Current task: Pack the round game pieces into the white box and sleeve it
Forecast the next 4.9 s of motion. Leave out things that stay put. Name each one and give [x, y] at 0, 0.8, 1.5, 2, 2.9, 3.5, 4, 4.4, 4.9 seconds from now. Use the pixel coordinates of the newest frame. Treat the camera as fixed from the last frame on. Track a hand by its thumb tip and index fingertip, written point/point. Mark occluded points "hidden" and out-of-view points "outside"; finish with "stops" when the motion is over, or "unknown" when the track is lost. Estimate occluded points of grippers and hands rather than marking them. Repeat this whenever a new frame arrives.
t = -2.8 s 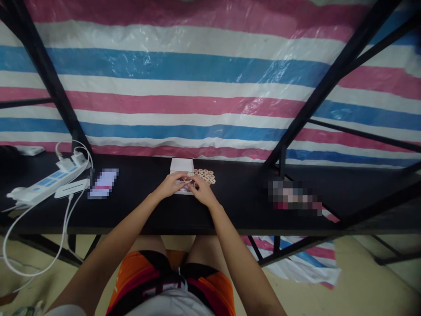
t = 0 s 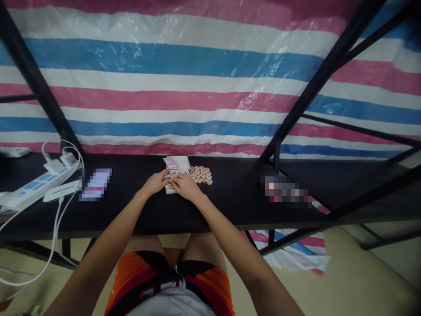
round wooden game piece: hidden hidden hidden hidden hidden [171, 180] [162, 171] [163, 178] hidden
right hand: [172, 183]/[173, 185] [178, 180]/[177, 176] [181, 178]/[179, 177] [187, 177]/[185, 178] stops

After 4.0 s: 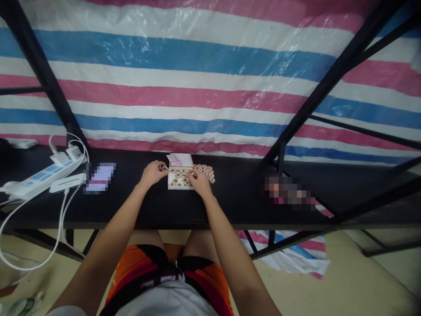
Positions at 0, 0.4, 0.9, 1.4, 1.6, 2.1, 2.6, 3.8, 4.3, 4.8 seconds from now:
round wooden game piece: hidden hidden hidden hidden [174, 179] [163, 177] [164, 178] hidden hidden [164, 177]
left hand: [168, 172]/[167, 169] [166, 177]/[168, 175] [174, 176]/[173, 176] [179, 183]/[176, 178] [178, 181]/[176, 180] [165, 177]/[161, 178] [167, 175]/[163, 177] [176, 185]/[175, 183] [165, 181]/[163, 181] [165, 170]/[165, 167]

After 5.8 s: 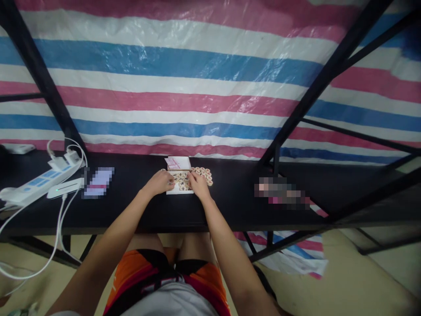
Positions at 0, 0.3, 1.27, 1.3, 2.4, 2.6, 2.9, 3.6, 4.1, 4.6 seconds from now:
round wooden game piece: hidden [168, 181] [153, 173] [153, 173] [158, 172] hidden hidden hidden [159, 171] [159, 171]
round wooden game piece: hidden hidden hidden hidden hidden hidden hidden [169, 179] [156, 175] [158, 175]
left hand: [175, 184]/[174, 184] [174, 184]/[172, 182] [154, 174]/[152, 173] [155, 174]/[152, 173] [158, 175]/[160, 175] [165, 174]/[167, 175] [173, 179]/[175, 177] [171, 179]/[172, 179] [157, 175]/[157, 176] [160, 175]/[162, 173]

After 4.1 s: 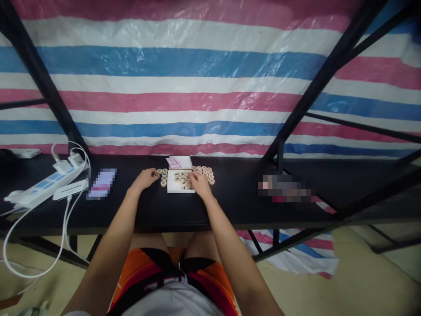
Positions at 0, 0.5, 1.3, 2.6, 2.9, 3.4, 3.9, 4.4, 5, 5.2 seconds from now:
round wooden game piece: hidden hidden [178, 180] [149, 175] [155, 179] [159, 180] stops
round wooden game piece: hidden hidden hidden hidden hidden hidden hidden [171, 173] [158, 185] [158, 184]
left hand: [158, 176]/[158, 176] [161, 175]/[163, 174] [182, 183]/[182, 184] [152, 177]/[152, 175] [157, 181]/[154, 178] [158, 176]/[158, 175] [174, 177]/[175, 176] [174, 175]/[173, 174] [158, 188]/[158, 186] [158, 186]/[159, 185]

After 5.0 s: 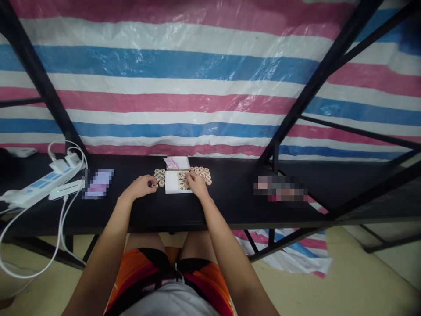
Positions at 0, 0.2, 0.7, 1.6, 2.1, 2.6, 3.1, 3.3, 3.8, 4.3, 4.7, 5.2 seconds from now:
round wooden game piece: hidden hidden hidden hidden hidden [167, 181] [148, 171] [151, 171] stops
round wooden game piece: hidden hidden hidden hidden hidden hidden hidden hidden hidden hidden [174, 186] [149, 176]
left hand: [155, 188]/[156, 187] [156, 186]/[156, 185] [158, 186]/[158, 183] [173, 189]/[173, 189] [179, 197]/[180, 192] [170, 183]/[172, 182] [148, 175]/[152, 174] [149, 175]/[153, 173] [159, 177]/[163, 176] [175, 188]/[177, 186] [176, 189]/[175, 189] [151, 176]/[152, 176]
right hand: [187, 175]/[186, 181] [187, 175]/[186, 181] [183, 177]/[183, 182] [176, 182]/[176, 188] [193, 174]/[192, 176] [191, 177]/[190, 179] [191, 177]/[189, 178] [191, 177]/[189, 178] [187, 184]/[179, 187] [188, 182]/[179, 183] [188, 180]/[184, 180] [195, 171]/[191, 171]

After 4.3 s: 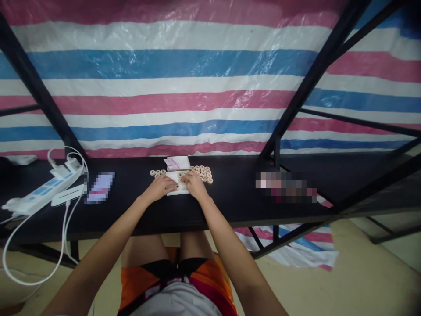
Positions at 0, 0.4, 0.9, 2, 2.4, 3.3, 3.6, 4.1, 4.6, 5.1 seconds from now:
round wooden game piece: hidden [176, 187] [150, 178] [153, 177] [153, 177] [152, 178] [152, 178] [152, 178] hidden hidden
round wooden game piece: hidden hidden hidden hidden [182, 182] [174, 182] [156, 173] [149, 183] [152, 181] hidden
left hand: [177, 189]/[178, 186] [178, 189]/[177, 189] [153, 178]/[153, 177] [155, 175]/[156, 169] [155, 176]/[157, 174] [174, 182]/[174, 180] [162, 175]/[160, 175] [150, 182]/[147, 183] [157, 176]/[154, 182] [165, 179]/[163, 184]
right hand: [190, 182]/[180, 183] [190, 179]/[185, 179] [196, 171]/[192, 170] [183, 186]/[180, 182] [183, 186]/[180, 182] [175, 185]/[174, 181] [179, 182]/[177, 180] [186, 178]/[184, 180] [189, 179]/[187, 178] [188, 178]/[185, 176]

